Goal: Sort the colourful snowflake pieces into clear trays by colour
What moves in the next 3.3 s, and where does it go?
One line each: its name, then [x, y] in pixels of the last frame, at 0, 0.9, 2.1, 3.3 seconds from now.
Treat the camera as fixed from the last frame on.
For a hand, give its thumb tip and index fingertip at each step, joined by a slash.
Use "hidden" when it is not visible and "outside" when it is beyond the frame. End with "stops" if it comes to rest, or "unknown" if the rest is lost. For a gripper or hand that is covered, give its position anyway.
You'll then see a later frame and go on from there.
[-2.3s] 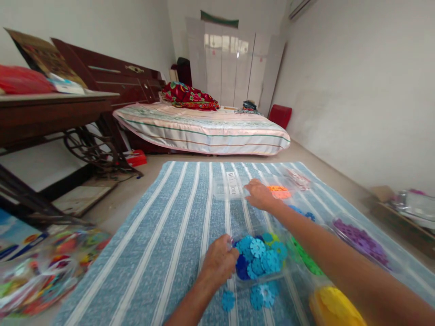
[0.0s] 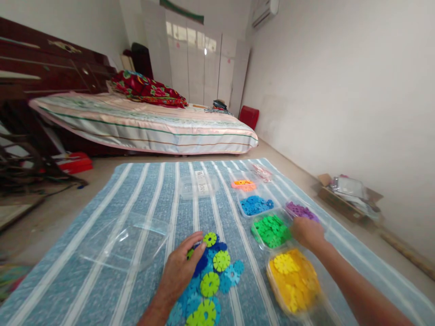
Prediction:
clear plastic tray (green pieces): [272, 230] [211, 253] [212, 208] [212, 208]
clear plastic tray (blue pieces): [257, 206] [257, 206] hidden [216, 227]
left hand: [204, 246]/[205, 239] [190, 239]/[203, 234] [205, 247]/[207, 239] [186, 222]/[210, 227]
right hand: [296, 228]/[295, 232] [233, 234]/[230, 235] unknown

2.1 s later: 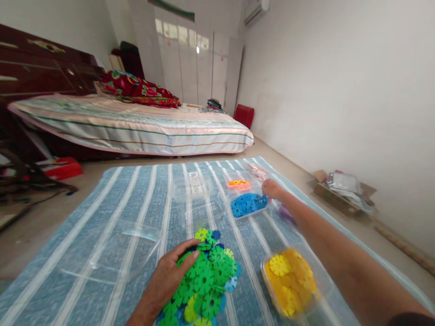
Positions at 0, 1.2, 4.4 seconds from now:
clear plastic tray (blue pieces): hidden [202, 240] [259, 227]
clear plastic tray (purple pieces): [285, 214] [285, 214] [297, 216]
left hand: [198, 253]/[200, 244] [177, 229]/[203, 232] [194, 236]/[201, 237]

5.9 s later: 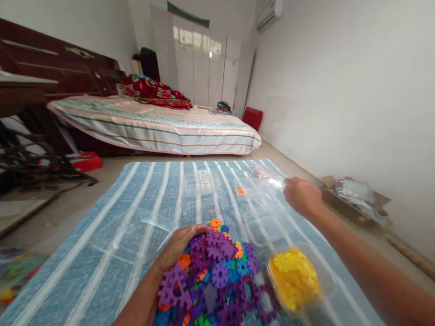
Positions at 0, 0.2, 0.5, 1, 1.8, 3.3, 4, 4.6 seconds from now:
clear plastic tray (purple pieces): [268, 188] [299, 202] [293, 201] [295, 210] stops
clear plastic tray (yellow pieces): [296, 278] [296, 278] [296, 278] [296, 278] [296, 278] [214, 241] [297, 256] [305, 263]
pile of colourful snowflake pieces: [211, 281] [211, 281] [211, 281] [211, 281] [211, 281] [211, 281] [211, 281] [209, 293]
left hand: [199, 225]/[209, 230] [201, 227]/[208, 230] [203, 228]/[209, 230] [198, 225]/[206, 225] [197, 223]/[206, 224] [195, 224]/[209, 228] [204, 232]/[211, 229] [212, 248]/[210, 232]
right hand: [288, 189]/[285, 188] [311, 198]/[307, 197] [295, 195]/[301, 197] [263, 177]/[264, 178] [264, 180]/[270, 184] [239, 219]/[239, 222] [313, 231]/[315, 238] outside/[253, 283]

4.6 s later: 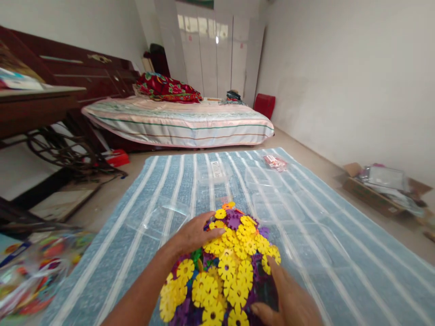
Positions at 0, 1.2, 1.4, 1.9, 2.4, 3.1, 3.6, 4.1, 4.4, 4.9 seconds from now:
left hand: [224, 230]/[221, 216] [211, 307]/[212, 249] outside/[204, 284] [222, 287]/[214, 242] [216, 231]/[211, 206] [193, 317]/[191, 256] [228, 260]/[222, 222] [210, 233]/[214, 212] [209, 259]/[194, 233] [218, 241]/[221, 207]
right hand: [263, 305]/[263, 262] [230, 216]/[232, 199] [230, 212]/[236, 201] [215, 220]/[220, 210] [218, 214]/[219, 211] [239, 308]/[236, 241] [231, 252]/[235, 216] [233, 230]/[238, 202] [234, 223]/[239, 210] [221, 242]/[223, 221]

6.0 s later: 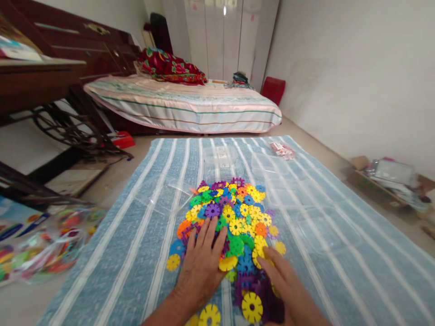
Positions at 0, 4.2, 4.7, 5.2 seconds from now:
clear plastic tray (yellow pieces): [318, 234] [318, 234] [318, 234] [306, 233]
left hand: [225, 258]/[226, 230] [241, 189]/[227, 185] [242, 199]/[235, 193] [237, 208]/[230, 208]

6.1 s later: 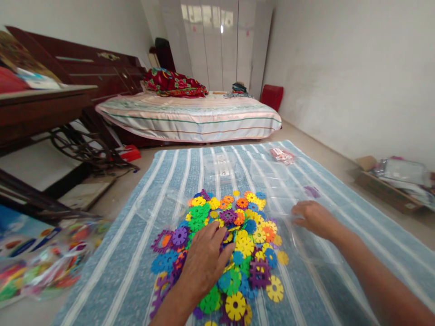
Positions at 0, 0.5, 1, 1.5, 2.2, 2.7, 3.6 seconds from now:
clear plastic tray (yellow pieces): [309, 237] [318, 242] [318, 242] [318, 242] [322, 239] [314, 236] [313, 238]
left hand: [230, 246]/[227, 233] [215, 255]/[213, 243] [205, 256]/[203, 247] stops
right hand: [296, 219]/[294, 220] [265, 238]/[263, 236] [274, 216]/[275, 222] [281, 215]/[281, 214] [313, 225]/[304, 208] [295, 226]/[291, 211] [285, 249]/[278, 248]

